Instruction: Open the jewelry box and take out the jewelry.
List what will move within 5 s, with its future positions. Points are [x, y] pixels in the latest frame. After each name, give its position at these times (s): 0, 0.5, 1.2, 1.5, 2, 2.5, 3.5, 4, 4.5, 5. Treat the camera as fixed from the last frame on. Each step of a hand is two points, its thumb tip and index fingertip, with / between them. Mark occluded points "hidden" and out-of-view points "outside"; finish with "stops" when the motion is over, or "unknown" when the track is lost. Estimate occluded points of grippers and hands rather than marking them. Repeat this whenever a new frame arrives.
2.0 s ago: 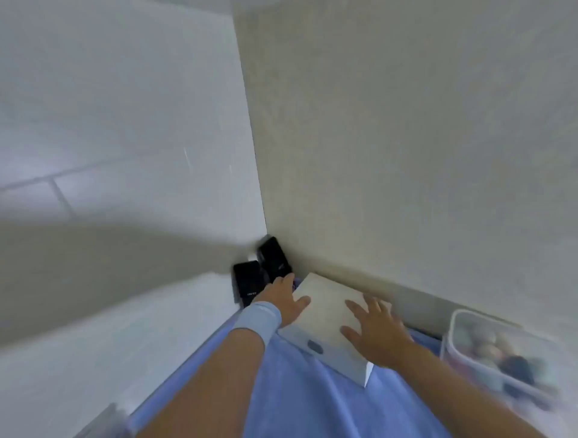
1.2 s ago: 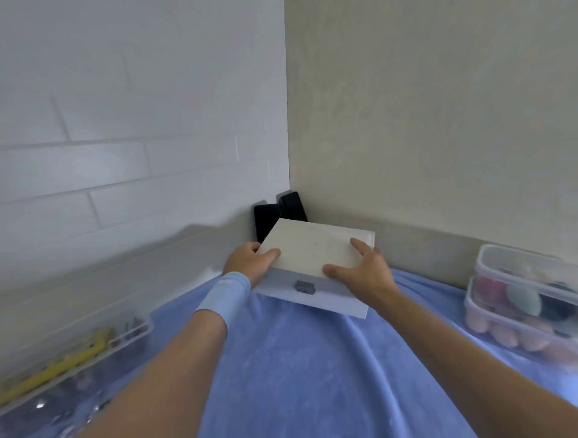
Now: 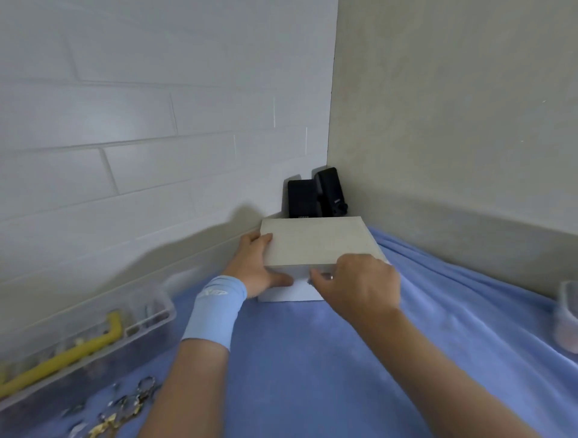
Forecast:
white jewelry box: [316, 256] [320, 258] [325, 250] [323, 243] [322, 245] [329, 254] stops
beige jewelry organizer tray: hidden hidden [324, 264] [324, 264] [324, 264] [324, 264] [331, 268] [354, 272] [417, 282] [479, 299]
left hand: [295, 279]/[271, 233] [291, 274]/[271, 235] [285, 180]/[263, 186] [281, 222]/[268, 205] [286, 247]/[271, 221] [285, 234]/[270, 212] [306, 224]/[312, 222] [322, 242]/[310, 220] [392, 256]/[361, 231] [465, 291]/[441, 254]
right hand: [314, 266]/[343, 284] [316, 279]/[336, 293] [345, 212]/[346, 186] [340, 211]/[338, 176] [359, 249]/[357, 224] [364, 242]/[356, 224] [337, 223]/[329, 224] [377, 234]/[377, 240] [456, 262]/[459, 275] [517, 283]/[507, 278]

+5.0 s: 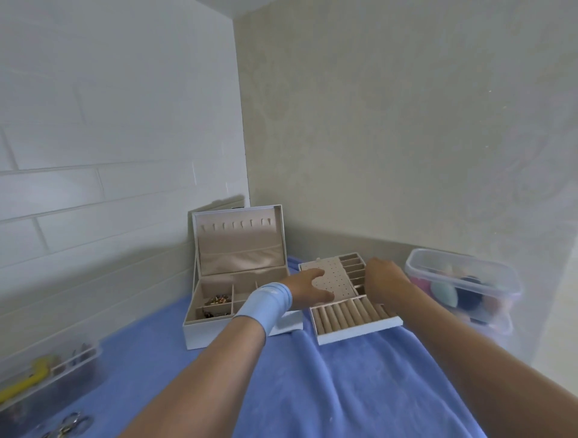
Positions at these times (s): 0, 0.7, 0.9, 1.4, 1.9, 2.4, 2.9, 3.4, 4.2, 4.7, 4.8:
beige jewelry organizer tray: [345, 298] [327, 321] stops
tangled bunch of gold and silver necklaces: [218, 300] [218, 300] [218, 300] [218, 300] [215, 292] [214, 280] [203, 296] [213, 376] stops
left hand: [331, 293]/[321, 269] [230, 270]/[232, 261] [210, 277]/[217, 275] [192, 271]/[201, 277] [206, 289]/[200, 292] [214, 257]/[214, 260] [205, 266]/[205, 272] [207, 367]/[211, 368] [202, 288]/[208, 294] [207, 285]/[212, 290] [212, 282]/[216, 284]
right hand: [372, 283]/[369, 281] [258, 270]/[246, 271] [233, 277]/[223, 277] [219, 297]/[208, 300] [220, 294]/[220, 292] [222, 253]/[217, 257] [221, 255]/[216, 262] [228, 355]/[227, 360] [218, 291]/[219, 290] [223, 291]/[222, 289] [223, 276]/[223, 276]

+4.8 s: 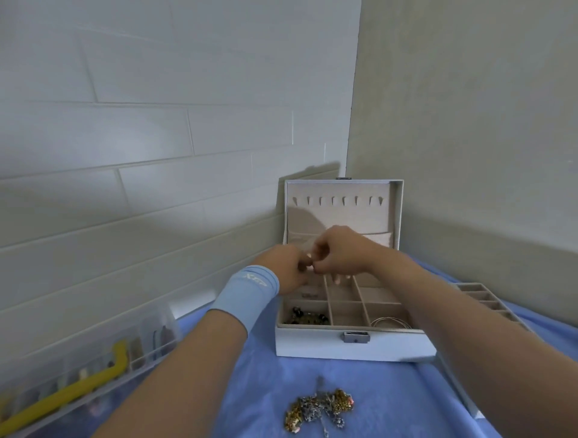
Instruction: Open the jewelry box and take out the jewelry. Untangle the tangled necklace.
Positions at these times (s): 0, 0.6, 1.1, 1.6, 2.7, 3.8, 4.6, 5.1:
tangled bunch of gold and silver necklaces: [318, 408] [318, 408] [318, 408] [318, 408] [319, 411] outside outside outside
thin silver chain: [310, 267] [324, 237] [338, 326] [335, 376] hidden [385, 387] stops
left hand: [306, 272]/[308, 273] [315, 248]/[316, 256] [300, 316]/[294, 343] [260, 355]/[264, 371] [311, 420]/[307, 401] outside outside outside
right hand: [320, 267]/[319, 266] [345, 220]/[334, 222] [379, 320]/[382, 321] [416, 367]/[412, 385] [322, 421]/[331, 405] outside [327, 398]/[334, 401] [345, 387]/[350, 392]

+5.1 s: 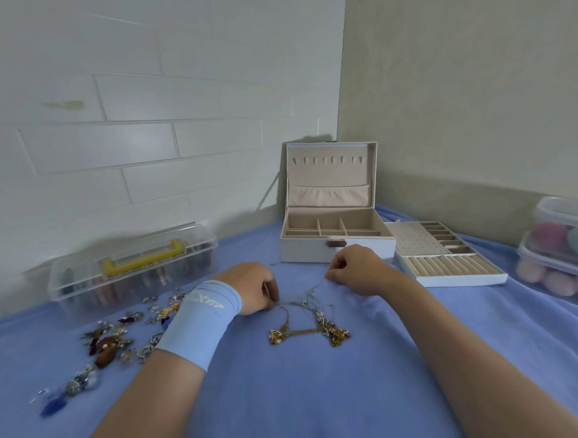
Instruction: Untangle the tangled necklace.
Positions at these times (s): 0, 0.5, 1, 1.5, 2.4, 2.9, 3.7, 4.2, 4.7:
thin silver chain: hidden [311, 288] [316, 252] [297, 252] [307, 253] [313, 252] [339, 230] [322, 267] [323, 270]
left hand: [272, 300]/[279, 299] [300, 290]/[303, 290] [308, 259]/[309, 265] [272, 250]/[277, 259] [303, 241]/[310, 237] [300, 250]/[321, 230] [327, 233]/[329, 242] [279, 264]/[283, 269] [275, 261]/[280, 265]
right hand: [328, 272]/[332, 277] [323, 282]/[319, 278] [323, 243]/[322, 248] [333, 248]/[333, 256] [314, 260]/[303, 259] [313, 249]/[311, 243] [352, 231]/[351, 234] [370, 271]/[368, 273] [380, 273]/[374, 278]

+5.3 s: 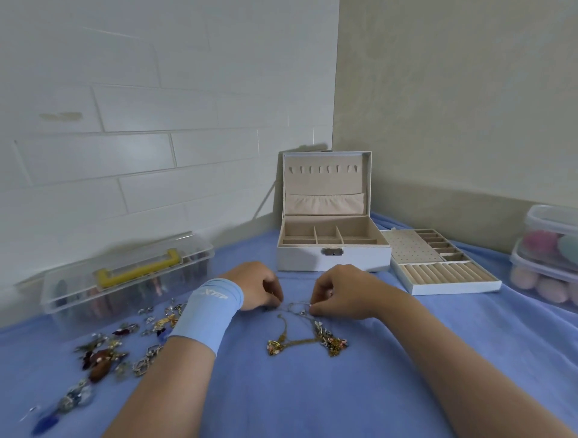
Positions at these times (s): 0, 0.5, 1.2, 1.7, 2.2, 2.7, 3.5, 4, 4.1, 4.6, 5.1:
thin silver chain: [300, 279] [298, 276] [297, 271] [297, 266] [296, 279] [284, 279] stops
thin silver necklace with pendant: hidden hidden hidden hidden hidden hidden hidden [313, 279] [310, 275] [296, 273] [292, 266]
left hand: [278, 301]/[281, 300] [301, 293]/[303, 295] [283, 264]/[285, 272] [280, 258]/[284, 264] [279, 287]/[271, 282] [268, 273]/[268, 279] [255, 299]/[245, 308] [310, 282]/[309, 275] [303, 272]/[305, 272] [271, 269]/[273, 271] [254, 272]/[256, 283]
right hand: [308, 307]/[316, 307] [310, 285]/[314, 292] [308, 277]/[308, 283] [313, 272]/[314, 281] [321, 284]/[318, 289] [297, 299]/[292, 296] [323, 284]/[305, 289] [314, 274]/[312, 276] [315, 270]/[311, 270] [316, 273]/[308, 275] [318, 249]/[310, 254]

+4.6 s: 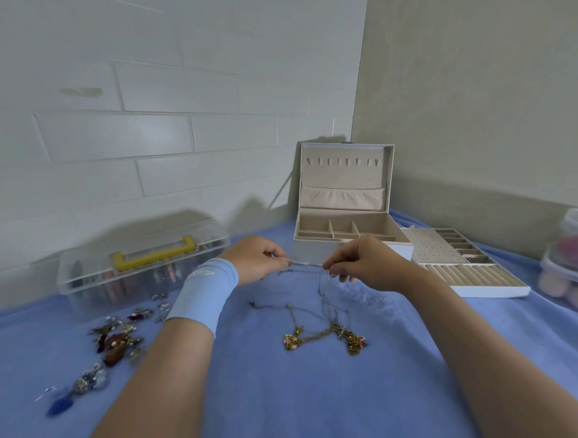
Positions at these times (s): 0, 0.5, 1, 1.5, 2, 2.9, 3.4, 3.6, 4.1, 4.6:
thin silver necklace with pendant: [313, 266] [310, 259] [314, 256] [309, 259] [302, 262] [300, 268] [296, 299] [300, 303] [293, 254] [296, 227]
left hand: [289, 261]/[290, 264] [270, 263]/[272, 275] [310, 254]/[321, 243] [296, 254]/[301, 263] [288, 256]/[294, 264] [286, 262]/[290, 271] [300, 284]/[291, 288] [298, 300]/[294, 294] [297, 229]/[294, 246] [276, 216]/[277, 230]
right hand: [334, 268]/[326, 269] [337, 243]/[329, 248] [323, 244]/[317, 250] [322, 247]/[315, 253] [317, 262]/[312, 266] [319, 260]/[311, 278] [318, 311]/[320, 316] [310, 296]/[313, 300] [296, 263]/[292, 261] [327, 231]/[332, 246]

